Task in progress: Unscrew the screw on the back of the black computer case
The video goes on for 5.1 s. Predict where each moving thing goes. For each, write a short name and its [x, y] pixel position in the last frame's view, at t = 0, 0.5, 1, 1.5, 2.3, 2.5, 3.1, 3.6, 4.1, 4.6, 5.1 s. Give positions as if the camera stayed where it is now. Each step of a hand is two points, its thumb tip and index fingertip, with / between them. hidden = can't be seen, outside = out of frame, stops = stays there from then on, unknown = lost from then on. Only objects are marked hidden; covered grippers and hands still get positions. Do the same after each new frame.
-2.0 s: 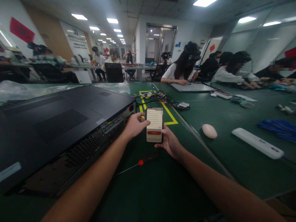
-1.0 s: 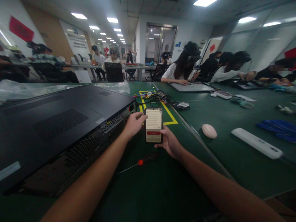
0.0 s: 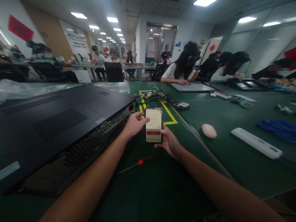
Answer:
red and black screwdriver: [140, 162] [140, 162] [140, 162] [140, 162] [140, 162] [140, 162] [140, 162] [140, 162] [140, 162] [135, 160] [124, 151]
smartphone: [154, 125] [154, 125] [154, 125] [155, 125] [155, 123] [154, 122] [158, 113] [156, 115] stops
left hand: [149, 119]/[147, 118] [149, 122]/[148, 117] [150, 121]/[147, 118] [151, 118]/[149, 119] [163, 126]/[147, 105] [163, 125]/[149, 103] [158, 122]/[163, 102] [158, 122]/[160, 106] [156, 95]/[161, 83] [134, 105]/[136, 97] [137, 103]/[138, 98]
right hand: [158, 130]/[154, 124] [158, 130]/[154, 124] [158, 129]/[154, 124] [159, 127]/[155, 124] [168, 120]/[154, 121] [170, 118]/[155, 120] [177, 116]/[175, 114] [172, 119]/[171, 115] [145, 165]/[144, 149] [143, 162]/[142, 158] [124, 159]/[128, 151]

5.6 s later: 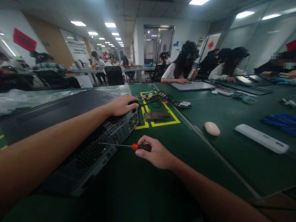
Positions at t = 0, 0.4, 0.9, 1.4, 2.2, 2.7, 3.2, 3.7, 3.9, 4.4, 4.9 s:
red and black screwdriver: [133, 147] [129, 154] [143, 140] [138, 142] [132, 142] [130, 143] [131, 143] [131, 142] [130, 143] [132, 140] [133, 141]
right hand: [134, 154]/[138, 149] [132, 161]/[135, 153] [143, 145]/[143, 141] [138, 146]/[137, 142] [134, 147]/[133, 144] [135, 150]/[135, 146] [134, 150]/[133, 143] [135, 150]/[132, 142] [133, 151]/[132, 140] [137, 146]/[134, 140] [135, 145]/[134, 141]

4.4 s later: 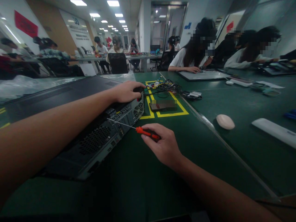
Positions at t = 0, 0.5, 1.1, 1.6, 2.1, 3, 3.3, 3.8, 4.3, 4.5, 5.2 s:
right hand: [143, 136]/[140, 130] [141, 135]/[140, 131] [141, 136]/[141, 134] [140, 136]/[140, 133] [140, 136]/[140, 133] [138, 138]/[138, 131] [140, 137]/[139, 133] [140, 137]/[139, 132] [140, 137]/[139, 132] [139, 137]/[139, 133] [137, 139]/[138, 132]

